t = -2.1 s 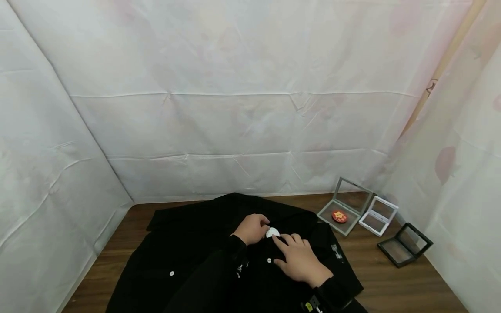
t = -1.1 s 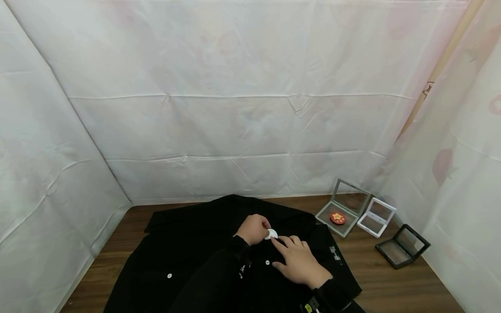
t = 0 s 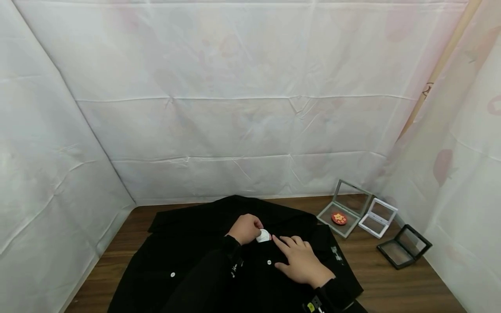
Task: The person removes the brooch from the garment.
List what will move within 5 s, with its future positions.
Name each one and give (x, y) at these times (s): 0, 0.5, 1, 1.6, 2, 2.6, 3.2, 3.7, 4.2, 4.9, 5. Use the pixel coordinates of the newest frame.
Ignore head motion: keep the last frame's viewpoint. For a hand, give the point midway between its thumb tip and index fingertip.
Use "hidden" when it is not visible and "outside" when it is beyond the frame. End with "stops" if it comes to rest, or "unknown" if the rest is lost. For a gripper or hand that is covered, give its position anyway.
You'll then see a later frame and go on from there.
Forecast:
round purple and yellow brooch: (263, 236) (262, 232) (259, 230) (244, 239) (246, 245) (252, 254) (253, 256) (258, 258) stops
left hand: (260, 234) (259, 229) (253, 230) (236, 242) (238, 248) (242, 256) (244, 260) stops
right hand: (272, 253) (272, 253) (274, 251) (264, 242) (263, 242) (260, 257) (256, 261) stops

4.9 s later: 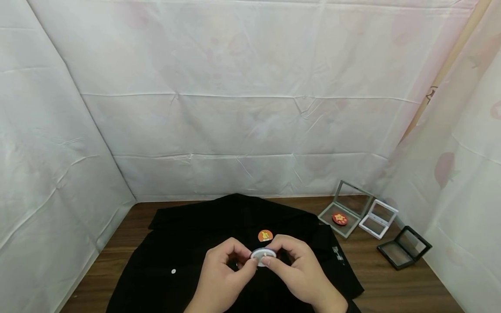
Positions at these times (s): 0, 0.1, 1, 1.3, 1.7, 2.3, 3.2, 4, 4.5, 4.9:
round purple and yellow brooch: (263, 257) (262, 257) (262, 252) (266, 257) (267, 265) (270, 279) (318, 238) hidden hidden hidden
left hand: (253, 261) (253, 260) (254, 256) (256, 262) (258, 265) (260, 283) (243, 278) (238, 286) stops
right hand: (262, 259) (262, 259) (262, 254) (265, 258) (262, 269) (266, 285) (313, 245) (372, 223) stops

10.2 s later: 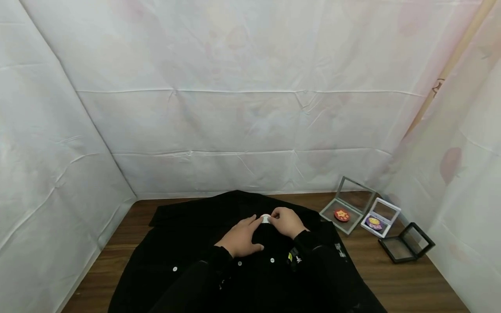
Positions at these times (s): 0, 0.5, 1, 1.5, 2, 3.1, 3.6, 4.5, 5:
right hand: (268, 221) (268, 222) (265, 227) (265, 234) stops

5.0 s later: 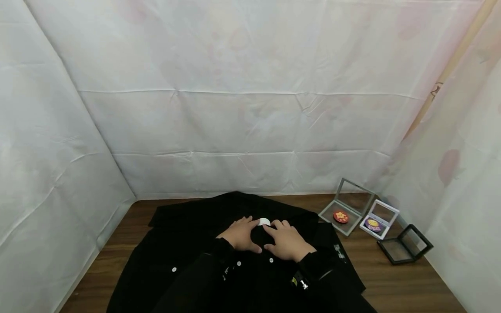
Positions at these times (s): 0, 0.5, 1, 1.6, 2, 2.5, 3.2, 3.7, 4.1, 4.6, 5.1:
round orange and yellow brooch: (264, 223) (263, 222) (264, 222) (262, 222) (254, 223) (252, 217) (247, 218) (243, 226) (247, 232) (256, 235) (259, 243)
left hand: (260, 236) (257, 219) (258, 221) (257, 221) (248, 221) (245, 217) (240, 223) (236, 231) (240, 239) (247, 240) (249, 246)
right hand: (263, 238) (263, 239) (263, 242) (263, 243) (263, 243) (264, 244) (262, 235) (257, 230) (258, 236) (263, 239) (258, 250)

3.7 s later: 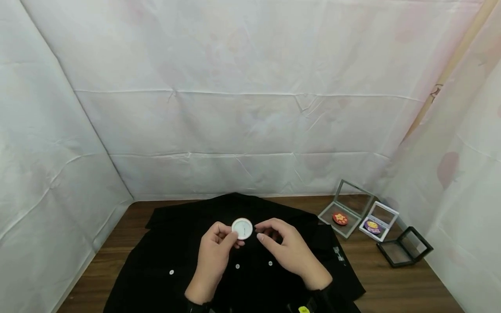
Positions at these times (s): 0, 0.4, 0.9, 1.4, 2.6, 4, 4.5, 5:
round orange and yellow brooch: (242, 229) (247, 235) (255, 238) (258, 246) (265, 253) (261, 251) (260, 254) (264, 259)
left hand: (235, 233) (239, 242) (246, 243) (248, 250) (256, 259) stops
right hand: (256, 233) (257, 239) (262, 243) (257, 254) (262, 255) (257, 255) (261, 251) (262, 259)

